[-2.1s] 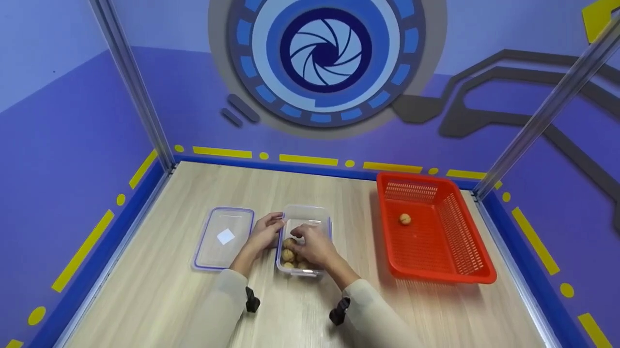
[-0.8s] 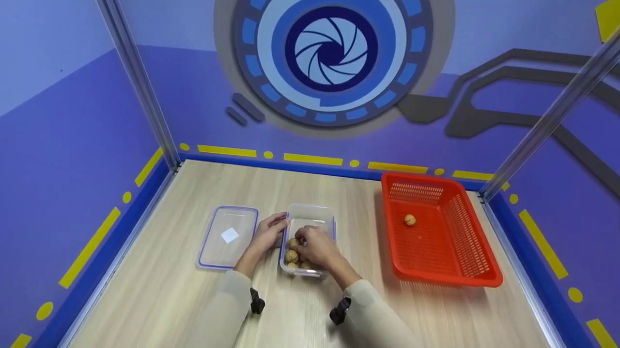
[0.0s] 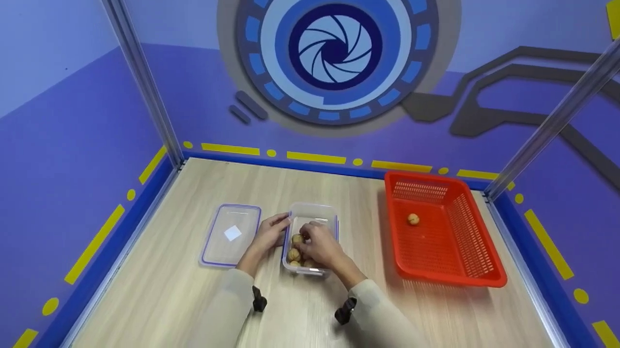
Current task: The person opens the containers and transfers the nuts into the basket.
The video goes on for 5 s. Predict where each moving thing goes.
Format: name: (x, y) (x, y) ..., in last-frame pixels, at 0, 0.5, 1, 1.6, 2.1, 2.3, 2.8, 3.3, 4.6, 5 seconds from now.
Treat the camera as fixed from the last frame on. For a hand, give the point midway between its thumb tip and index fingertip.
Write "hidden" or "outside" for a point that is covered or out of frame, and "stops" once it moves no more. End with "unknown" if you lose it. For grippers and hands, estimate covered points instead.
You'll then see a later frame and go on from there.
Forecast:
light brown walnut: (297, 240) (297, 239) (317, 231) (363, 219) (399, 208) (408, 208) (416, 210) (413, 217) hidden (403, 225)
right hand: (301, 243) (300, 244) (319, 236) (366, 224) (403, 213) (411, 213) (420, 214) (416, 220) (382, 214) (344, 224)

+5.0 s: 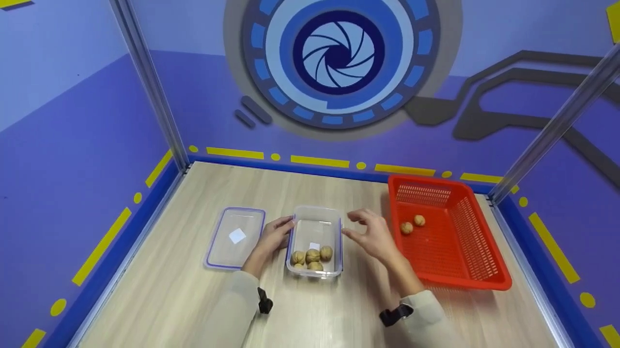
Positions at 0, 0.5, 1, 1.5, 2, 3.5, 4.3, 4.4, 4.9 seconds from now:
right hand: (348, 226) (310, 238) (302, 245) (301, 249) (300, 252) (302, 251) (301, 252) (300, 253) (298, 259)

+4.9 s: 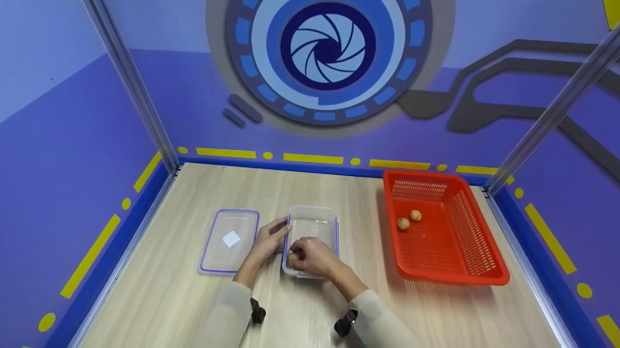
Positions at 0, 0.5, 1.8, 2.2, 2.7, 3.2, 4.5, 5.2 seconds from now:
light brown walnut: (294, 257) (296, 255) (379, 222) (405, 211) (419, 214) (419, 217) (408, 248) (408, 248)
right hand: (294, 260) (297, 258) (380, 225) (408, 213) (421, 215) (422, 218) (424, 214) (365, 219)

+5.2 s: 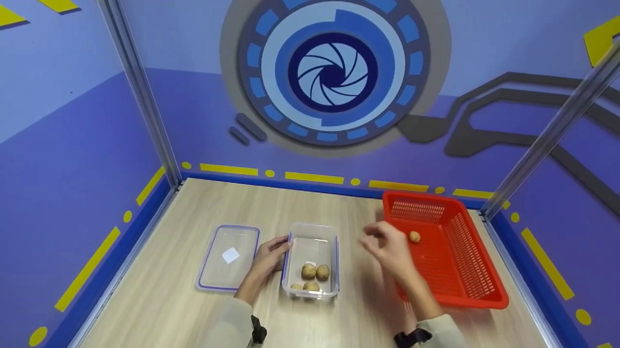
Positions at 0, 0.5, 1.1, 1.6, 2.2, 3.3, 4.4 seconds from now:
light brown walnut: (308, 272) (308, 272) (308, 272) (308, 272) (308, 271) (308, 271) (344, 243)
right hand: (365, 238) (320, 261) (310, 265) (310, 268) (310, 269) (312, 272) (345, 246)

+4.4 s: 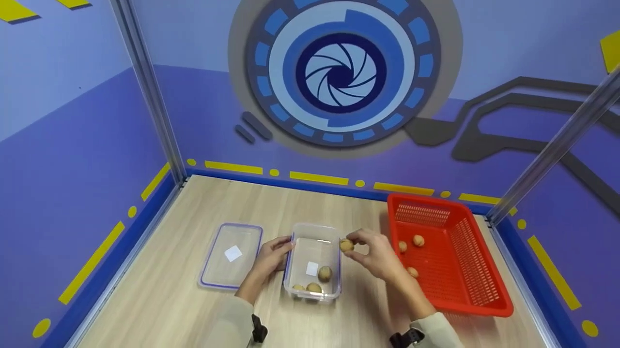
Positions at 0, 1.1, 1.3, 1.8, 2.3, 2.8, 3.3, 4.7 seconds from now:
light brown walnut: (347, 246) (418, 232) (420, 234) (418, 239) (418, 241) (418, 241) (414, 252) (414, 252)
right hand: (348, 249) (421, 236) (423, 237) (422, 241) (421, 243) (423, 242) (414, 236) (323, 267)

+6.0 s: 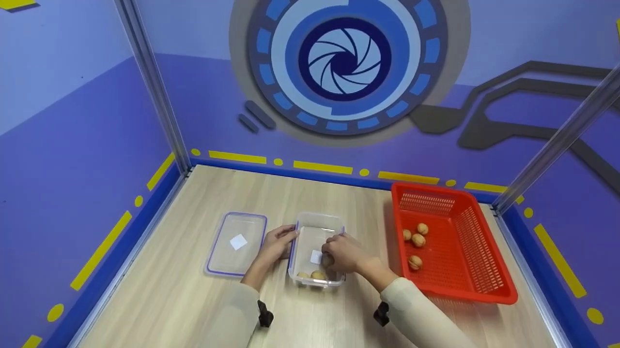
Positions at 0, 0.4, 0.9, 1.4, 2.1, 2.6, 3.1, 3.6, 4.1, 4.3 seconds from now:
light brown walnut: (327, 260) (327, 260) (332, 252) (345, 244) (396, 221) (422, 219) (417, 227) stops
right hand: (333, 262) (331, 261) (334, 256) (346, 250) (397, 226) (424, 222) (419, 229) stops

